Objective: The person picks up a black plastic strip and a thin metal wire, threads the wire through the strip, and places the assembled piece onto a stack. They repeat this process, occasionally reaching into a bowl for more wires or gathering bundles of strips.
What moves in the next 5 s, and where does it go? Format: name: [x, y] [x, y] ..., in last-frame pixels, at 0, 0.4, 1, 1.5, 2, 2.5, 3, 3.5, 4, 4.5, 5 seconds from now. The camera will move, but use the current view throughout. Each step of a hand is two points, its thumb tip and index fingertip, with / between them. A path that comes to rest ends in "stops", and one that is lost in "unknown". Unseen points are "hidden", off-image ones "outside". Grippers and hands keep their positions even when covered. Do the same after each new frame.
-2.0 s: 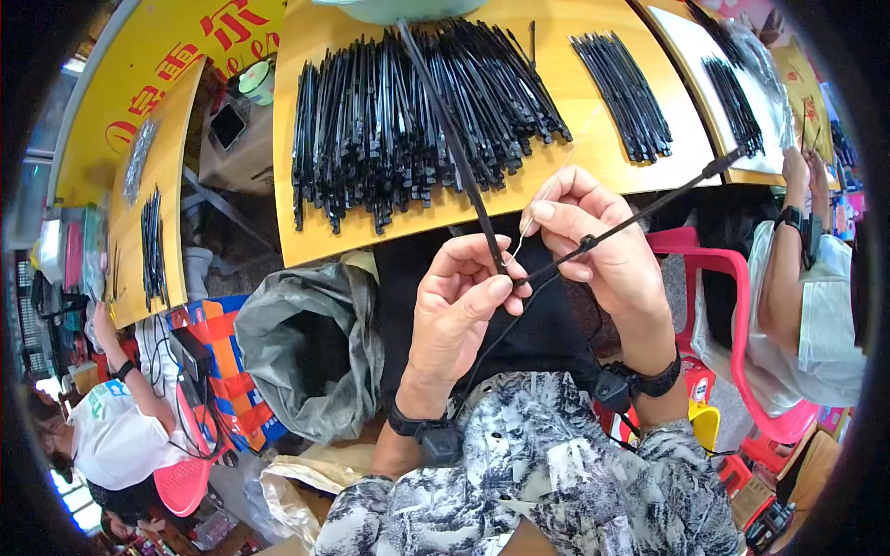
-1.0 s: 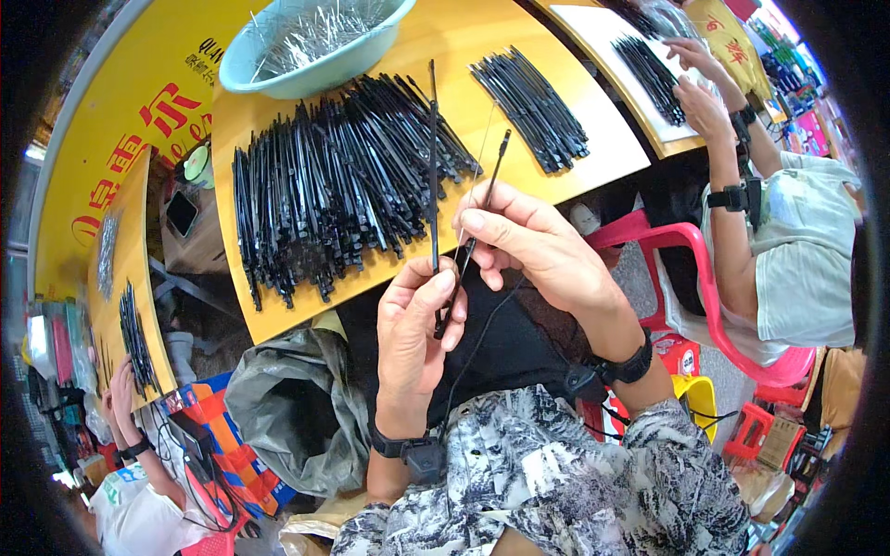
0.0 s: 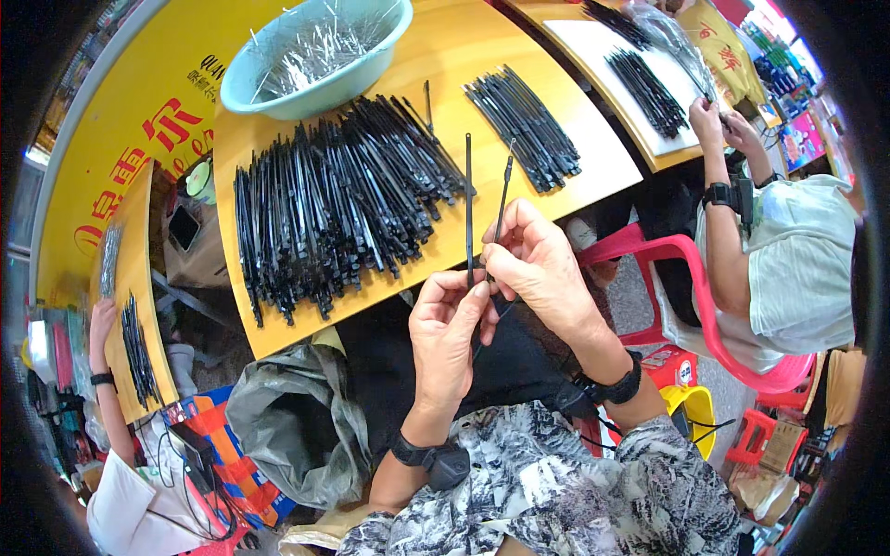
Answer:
black hinged plastic strip: [470, 250] [512, 185] [509, 145] hidden hidden hidden hidden hidden hidden hidden hidden
thin metal wire: [498, 229] [512, 185] hidden hidden hidden hidden hidden hidden hidden hidden hidden
black hinged plastic strip: hidden hidden hidden [447, 157] [449, 153] [452, 130] [386, 216] [393, 233] [419, 260] [430, 265] [454, 275]
left hand: [480, 287]/[479, 276] [513, 268]/[520, 254] [486, 300]/[498, 292] [476, 304]/[490, 293] unknown
right hand: [489, 244]/[491, 242] [513, 205]/[511, 175] [514, 128]/[517, 113] [472, 172]/[483, 174] [471, 184]/[481, 168] [495, 191]/[492, 185] [469, 276]/[457, 279] [372, 46]/[380, 43] [359, 57]/[360, 58] [349, 43]/[355, 42] [378, 33]/[382, 31]

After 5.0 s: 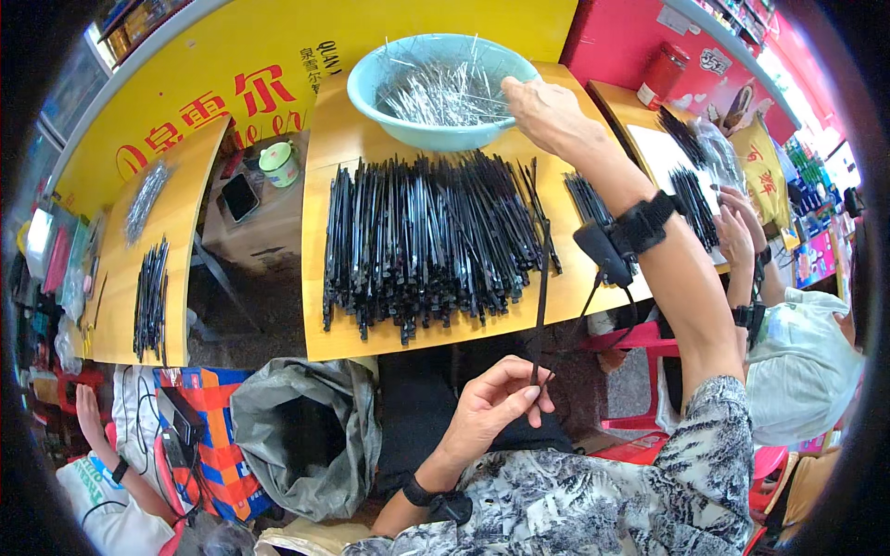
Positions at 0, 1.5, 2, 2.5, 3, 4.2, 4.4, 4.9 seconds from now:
black hinged plastic strip: [538, 334] [503, 355] [507, 349] [504, 352] [504, 351] [503, 358] [496, 357] [510, 348]
thin metal wire: [487, 99] [565, 305] [547, 319] [537, 317] [535, 325] [539, 330] [552, 316] [569, 327]
left hand: [534, 391]/[542, 378] [513, 382]/[510, 341] [518, 384]/[511, 340] [515, 386]/[510, 339] [514, 391]/[512, 350] [514, 392]/[516, 359] [508, 387]/[507, 362] [506, 374]/[506, 368]
right hand: [516, 101]/[517, 99] [550, 339]/[543, 338] [548, 337]/[535, 337] [538, 339]/[527, 343] [538, 342]/[526, 345] [543, 340]/[533, 343] [544, 342]/[536, 341] [586, 317]/[567, 315]

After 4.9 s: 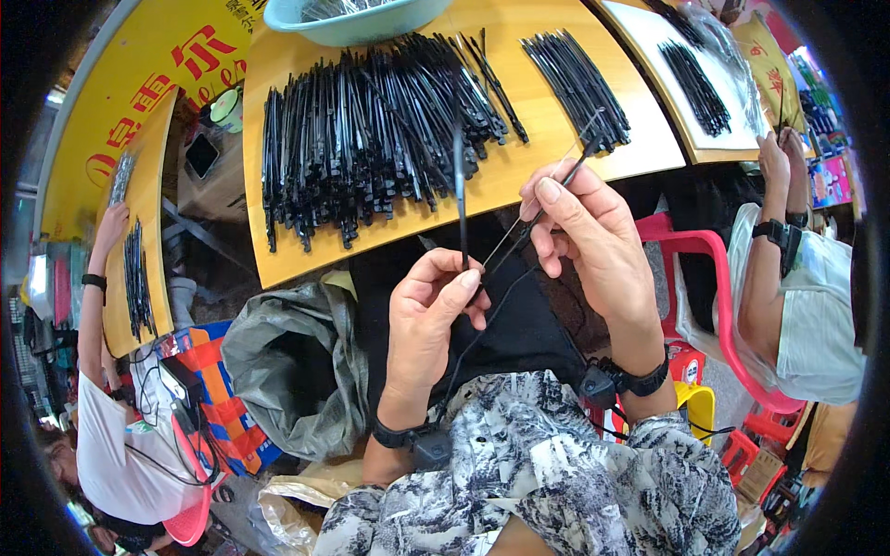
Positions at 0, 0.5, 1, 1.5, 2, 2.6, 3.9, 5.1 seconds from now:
black hinged plastic strip: [463, 236] [485, 225] [499, 206] [574, 112] hidden hidden hidden hidden
black hinged plastic strip: [501, 92] [501, 92] [501, 92] [501, 92] [501, 92] [533, 104] [449, 201] [444, 241]
thin metal wire: hidden hidden hidden hidden hidden hidden [491, 45] [507, 177]
left hand: [467, 271]/[469, 264] [499, 243]/[497, 236] [502, 230]/[508, 225] [515, 225]/[534, 215] [497, 236]/[521, 226] [545, 188]/[545, 160] [475, 265]/[487, 235] [462, 282]/[455, 232]
right hand: [554, 184]/[532, 187] [541, 195]/[527, 191] [518, 205]/[519, 199] [588, 98]/[592, 84] [516, 110]/[533, 105] [542, 150]/[551, 145] [485, 31]/[485, 38] [503, 207]/[495, 208]

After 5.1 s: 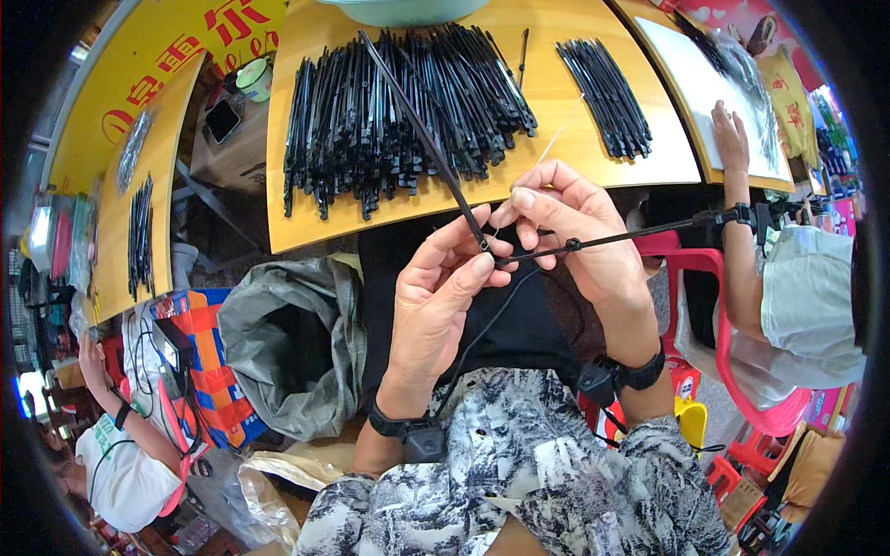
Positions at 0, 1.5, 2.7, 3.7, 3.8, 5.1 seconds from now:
black hinged plastic strip: [470, 218] [495, 203] [574, 115] hidden hidden hidden
thin metal wire: [538, 164] [551, 163] [573, 116] hidden hidden hidden
black hinged plastic strip: hidden hidden hidden [503, 95] [502, 100] [492, 111]
left hand: [484, 261]/[480, 213] [490, 232]/[489, 226] [533, 212]/[543, 198] [521, 243]/[538, 236] [514, 242]/[531, 234] [514, 175]/[519, 162]
right hand: [532, 192]/[522, 193] [539, 191]/[515, 190] [565, 152]/[568, 133] [514, 87]/[511, 89] [511, 96]/[515, 95] [523, 129]/[528, 129]

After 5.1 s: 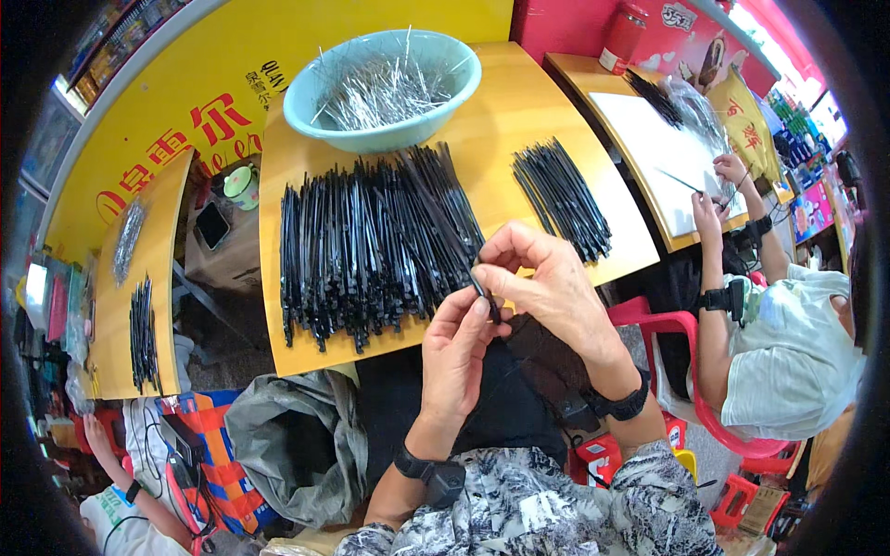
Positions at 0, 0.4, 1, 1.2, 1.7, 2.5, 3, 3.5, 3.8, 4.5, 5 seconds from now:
black hinged plastic strip: [459, 250] [462, 298] [465, 304] [470, 308] [444, 324] [449, 347] [452, 346] [452, 345] [450, 347] [444, 347] [440, 357]
thin metal wire: hidden hidden [418, 107] [445, 103] [469, 158] [516, 293] [496, 306] [485, 322] [485, 322] [485, 315] [506, 294]
left hand: [482, 306]/[486, 290] [471, 337]/[483, 323] [477, 353]/[484, 336] [481, 356]/[485, 336] [456, 369]/[457, 347] [468, 380]/[465, 346] [469, 380]/[463, 341] [469, 381]/[464, 343] [466, 381]/[461, 340] [465, 384]/[459, 350] [451, 378]/[452, 355]
right hand: [486, 270]/[491, 266] [450, 101]/[460, 97] [426, 101]/[438, 95] [463, 94]/[472, 90] [511, 227]/[514, 227] [499, 335]/[498, 333] [494, 334]/[494, 334] [487, 336]/[489, 337] stops

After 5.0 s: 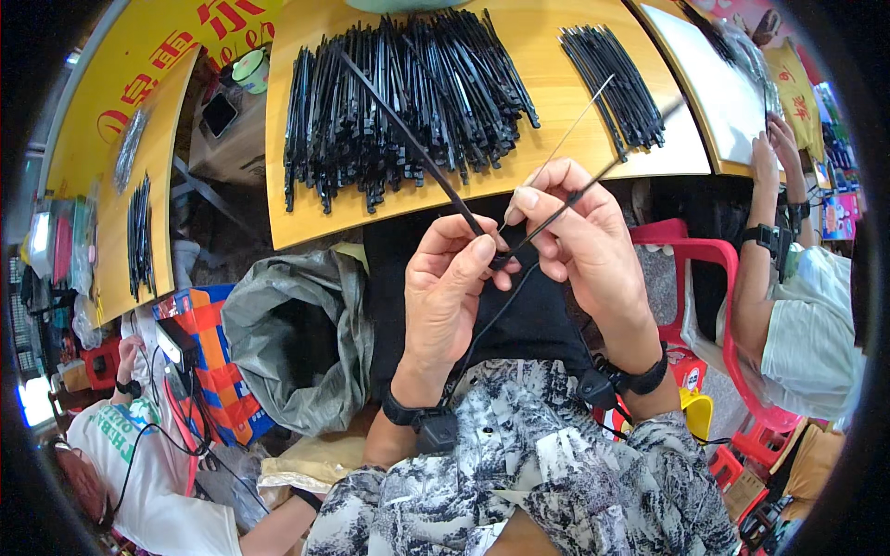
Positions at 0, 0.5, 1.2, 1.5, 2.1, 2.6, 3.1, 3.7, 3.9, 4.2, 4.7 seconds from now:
black hinged plastic strip: [470, 220] [490, 211] [516, 196] [521, 183] [604, 104] hidden hidden hidden hidden hidden hidden
thin metal wire: [559, 147] [577, 184] [562, 173] [557, 173] hidden hidden hidden hidden hidden hidden hidden
black hinged plastic strip: hidden hidden hidden hidden [514, 85] [526, 88] [527, 92] [493, 130] [495, 154] [492, 156] [481, 194]
left hand: [483, 246]/[485, 220] [488, 242]/[488, 231] [522, 216]/[526, 207] [524, 215]/[527, 207] [529, 205]/[546, 191] [526, 168]/[547, 158] [554, 172]/[575, 156] [498, 189]/[505, 190] [505, 205]/[509, 195] [498, 219]/[503, 203] [495, 238]/[493, 212]
right hand: [536, 196]/[531, 193] [592, 178]/[571, 173] [558, 189]/[555, 176] [544, 186]/[551, 188] [611, 87]/[619, 77] [543, 125]/[550, 107] [578, 168]/[605, 169] outside outside outside [537, 13]/[546, 19]

